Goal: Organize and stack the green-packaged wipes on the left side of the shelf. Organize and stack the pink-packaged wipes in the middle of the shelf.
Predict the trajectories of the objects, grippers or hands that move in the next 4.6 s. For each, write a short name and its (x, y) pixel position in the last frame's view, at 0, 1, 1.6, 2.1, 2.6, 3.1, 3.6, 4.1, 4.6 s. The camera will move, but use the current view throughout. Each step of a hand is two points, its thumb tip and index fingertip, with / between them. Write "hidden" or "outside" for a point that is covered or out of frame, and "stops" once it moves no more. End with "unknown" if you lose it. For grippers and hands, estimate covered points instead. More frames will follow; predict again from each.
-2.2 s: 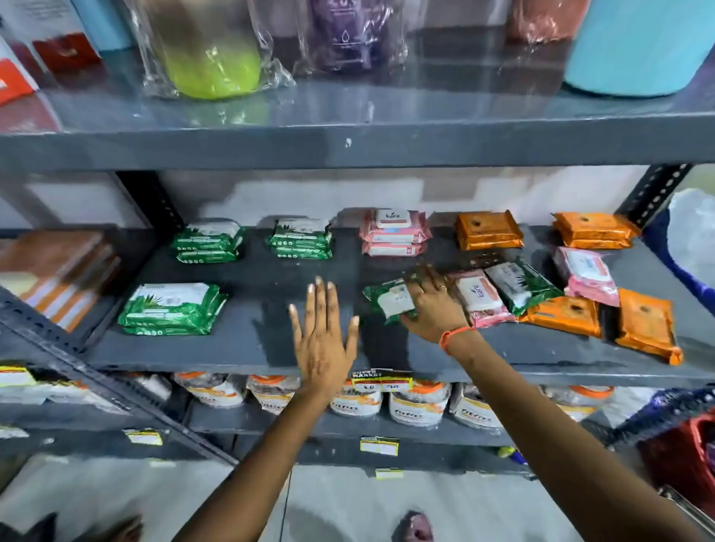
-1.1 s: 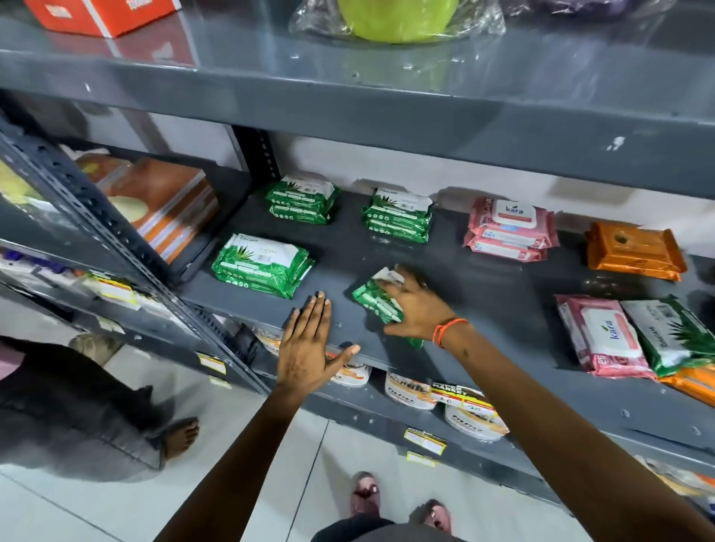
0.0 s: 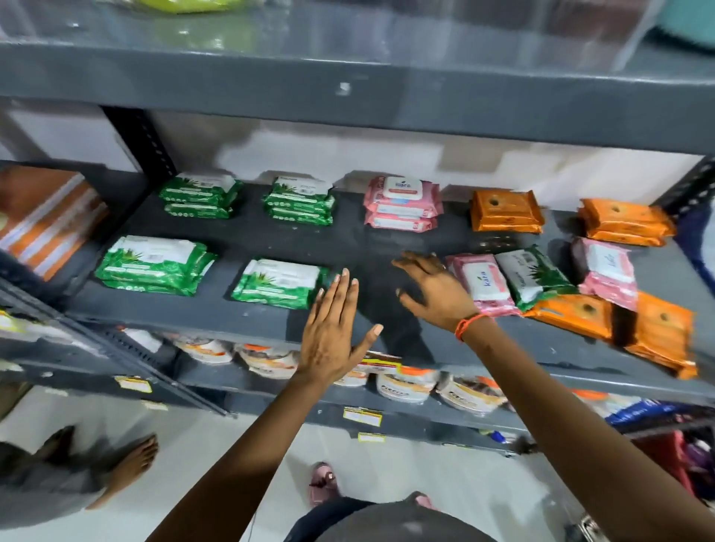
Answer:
green wipes pack: (278, 284) (278, 284) (278, 284) (278, 284) (278, 284) (278, 298) (270, 297) (279, 302) (279, 302)
green wipes pack: (534, 276) (512, 238) (293, 261) (277, 264) (265, 275) (276, 274) (274, 273) (279, 277) (279, 277)
left hand: (376, 323)/(351, 280) (415, 325)/(392, 293) (267, 318)/(226, 293) (263, 323)/(225, 298) (259, 324)/(226, 296) (248, 255)/(250, 267) (249, 256)/(255, 274) (272, 267)/(246, 248) (389, 329)/(363, 302)
right hand: (398, 294)/(395, 261) (492, 262)/(533, 226) (288, 281)/(310, 246) (306, 277)/(300, 283) (247, 289)/(256, 248) (297, 252)/(318, 248) (313, 279)/(324, 254) (337, 269)/(348, 249) (457, 294)/(489, 262)

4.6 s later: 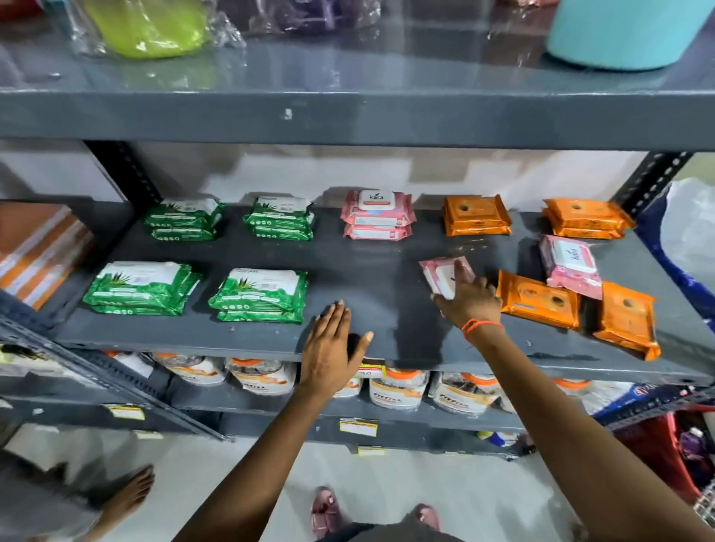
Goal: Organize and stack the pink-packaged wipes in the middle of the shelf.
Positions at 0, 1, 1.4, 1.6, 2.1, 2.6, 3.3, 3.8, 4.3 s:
pink Kara wipes pack: (449, 280) (382, 297) (394, 299) stops
pink Kara wipes pack: (572, 265) (572, 265) (572, 265) (568, 262) (546, 239) (375, 285) (376, 297) (379, 285) (378, 287)
left hand: (370, 332)/(345, 309) (363, 341)/(332, 312) (365, 340)/(332, 313) (366, 341)/(333, 313) (365, 341)/(333, 313) (362, 339)/(330, 315) (363, 340)/(333, 314) (363, 340)/(331, 311) (354, 313)/(331, 291)
right hand: (433, 295)/(461, 263) (370, 319)/(378, 275) (467, 251)/(493, 242) (533, 275)/(547, 271) (533, 262)/(544, 257) (392, 301)/(386, 257) (360, 294)/(383, 269) (388, 310)/(369, 254) (381, 269)/(388, 238)

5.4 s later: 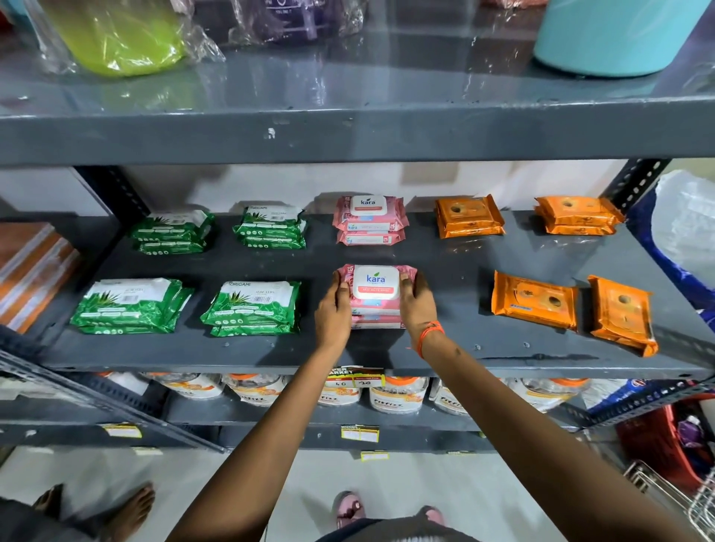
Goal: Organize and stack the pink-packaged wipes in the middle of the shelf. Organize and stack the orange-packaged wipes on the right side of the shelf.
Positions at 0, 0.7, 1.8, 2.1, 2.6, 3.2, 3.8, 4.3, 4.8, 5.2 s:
orange wipes pack: (534, 301) (595, 311) (589, 319) (581, 320) (595, 313) (618, 325) (618, 325) (618, 325) (618, 325) (554, 319)
orange wipes pack: (621, 314) (621, 314) (621, 314) (621, 314) (621, 314) (594, 283) (504, 299) (503, 299) (516, 298) (505, 293)
left hand: (342, 285)/(338, 273) (436, 317)/(417, 286) (473, 348)/(444, 326) (479, 346)/(445, 326) (475, 349)/(444, 326) (475, 347)/(443, 327) (475, 346)/(444, 326) (476, 344)/(445, 326) (486, 310)/(462, 293) (486, 301)/(466, 285)
right hand: (403, 273)/(400, 277) (492, 303)/(511, 265) (523, 304)/(490, 277) (499, 334)/(490, 290) (510, 316)/(506, 270) (574, 295)/(591, 263) (510, 325)/(489, 264) (511, 325)/(486, 264) (553, 286)/(554, 273) (537, 296)/(530, 285)

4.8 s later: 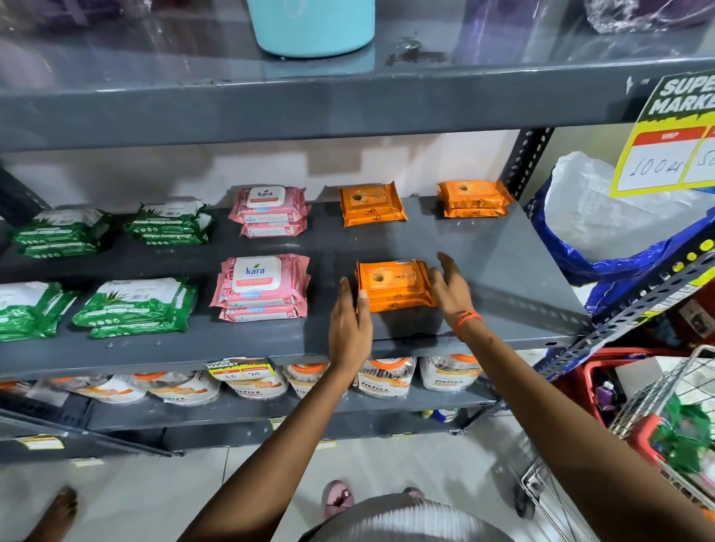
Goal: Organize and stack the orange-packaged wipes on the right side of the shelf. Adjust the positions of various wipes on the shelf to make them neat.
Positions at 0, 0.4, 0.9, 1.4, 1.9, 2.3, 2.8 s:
orange wipes pack: (395, 301) (396, 298) (398, 297) (418, 295) stops
orange wipes pack: (394, 280) (392, 277) (393, 275) (408, 276) stops
left hand: (363, 294)/(347, 279) (369, 285)/(355, 271) (371, 284)/(361, 271) (335, 264)/(318, 246) (230, 280)/(233, 283) (222, 272)/(220, 277) (105, 279)/(82, 276)
right hand: (432, 268)/(438, 255) (420, 278)/(420, 268) (423, 275)/(421, 262) (371, 253)/(380, 241) (282, 271)/(291, 278) (284, 260)/(302, 264) (157, 275)/(190, 262)

